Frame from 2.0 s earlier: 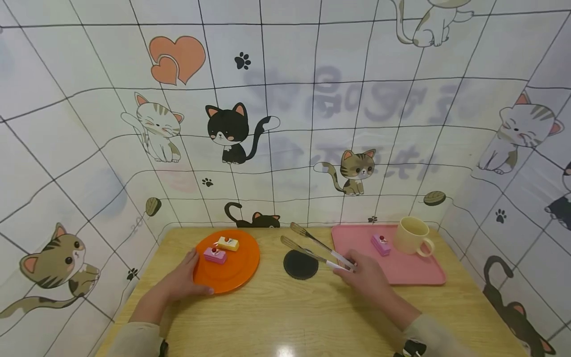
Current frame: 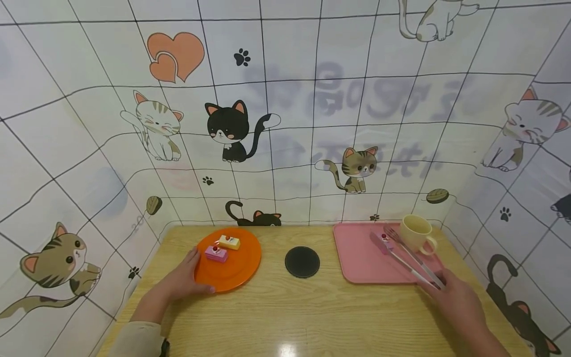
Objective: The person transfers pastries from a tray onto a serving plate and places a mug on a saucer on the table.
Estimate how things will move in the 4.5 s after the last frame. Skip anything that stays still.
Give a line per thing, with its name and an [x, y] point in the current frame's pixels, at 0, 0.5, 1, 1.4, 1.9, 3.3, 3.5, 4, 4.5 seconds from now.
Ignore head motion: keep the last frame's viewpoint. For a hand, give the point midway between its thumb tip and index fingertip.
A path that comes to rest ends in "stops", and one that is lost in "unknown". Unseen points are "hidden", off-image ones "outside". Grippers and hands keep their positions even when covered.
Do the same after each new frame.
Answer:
metal tongs with white handles: [409, 259] [411, 262] [411, 264] [412, 263] [412, 265] [392, 262] [386, 262] [369, 259] [353, 257]
pink cake slice with cherry: [385, 242] [385, 242] [383, 243] [384, 243] [385, 242] [361, 241] [355, 240] [339, 238] [321, 240]
right hand: [431, 281] [432, 287] [433, 289] [432, 288] [433, 289] [414, 281] [409, 280] [393, 276] [380, 272]

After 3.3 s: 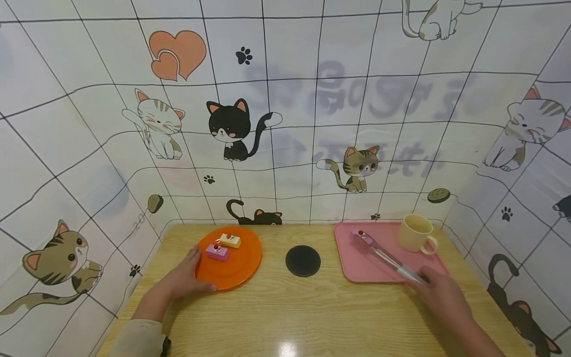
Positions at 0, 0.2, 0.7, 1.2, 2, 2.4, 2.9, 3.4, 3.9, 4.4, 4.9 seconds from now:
metal tongs with white handles: [393, 262] [387, 261] [370, 258] [354, 256] [338, 253] [325, 252] [311, 252] [300, 253] [286, 254] [273, 257] [263, 260]
pink cake slice with cherry: [362, 240] [356, 239] [340, 237] [322, 239] [303, 240] [289, 242] [275, 245] [264, 247] [252, 251] [240, 258] [230, 262]
right hand: [415, 281] [409, 279] [394, 275] [381, 272] [363, 266] [349, 263] [333, 261] [323, 261] [311, 261] [298, 262] [288, 264]

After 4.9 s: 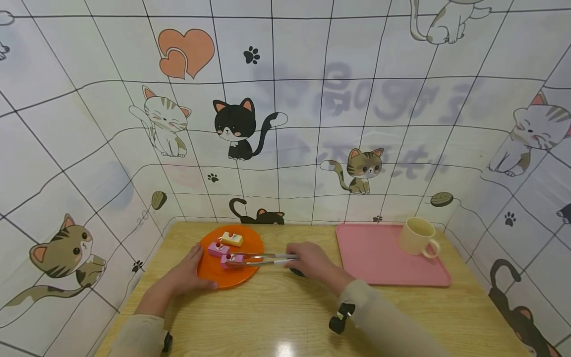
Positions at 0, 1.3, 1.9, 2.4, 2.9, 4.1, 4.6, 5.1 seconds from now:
metal tongs with white handles: [265, 259] [258, 260] [258, 260] [258, 260] [263, 260] [299, 264] [317, 270] [340, 276]
right hand: [290, 264] [282, 265] [282, 265] [283, 265] [288, 266] [324, 274] [342, 281] [364, 286]

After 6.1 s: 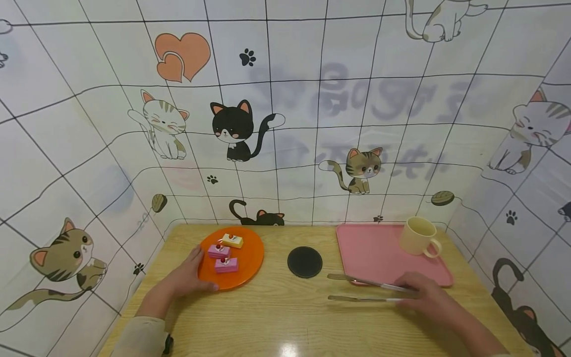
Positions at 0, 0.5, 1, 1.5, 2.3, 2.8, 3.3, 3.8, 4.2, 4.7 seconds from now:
metal tongs with white handles: [374, 292] [385, 295] [394, 297] [400, 298] [403, 299] stops
right hand: [397, 296] [409, 299] [418, 302] [424, 302] [424, 301] [426, 291] [433, 275] [445, 257] [448, 247] [437, 245]

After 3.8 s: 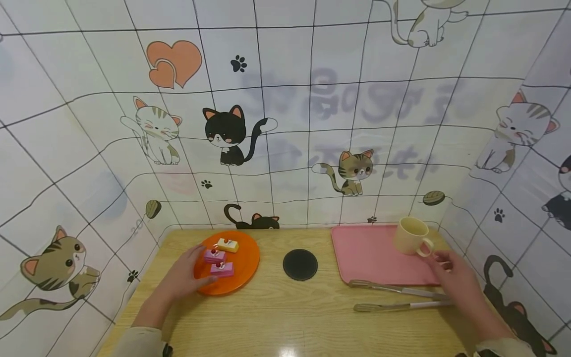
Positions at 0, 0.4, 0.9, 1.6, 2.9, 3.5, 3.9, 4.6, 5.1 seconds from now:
pale yellow mug: [410, 235] [410, 235] [410, 235] [411, 235] [399, 232] [394, 232] [391, 233] [377, 233] [357, 236]
left hand: [216, 263] [223, 260] [231, 259] [240, 256] [280, 259] [294, 262] [298, 264] stops
right hand: [437, 256] [439, 246] [430, 244] [430, 244] [422, 239] [416, 239] [414, 241] [400, 239] [381, 242]

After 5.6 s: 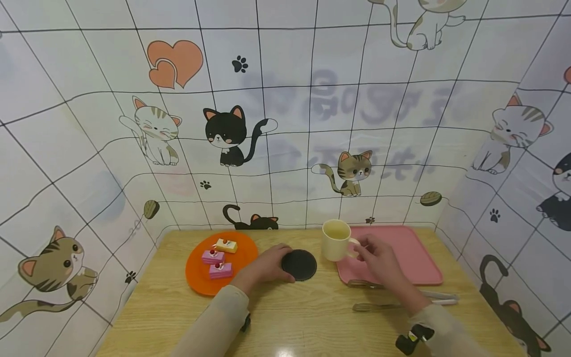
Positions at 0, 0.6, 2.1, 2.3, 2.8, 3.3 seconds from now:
pale yellow mug: [335, 240] [318, 246] [302, 254] stops
right hand: [358, 246] [340, 251] [323, 259] stops

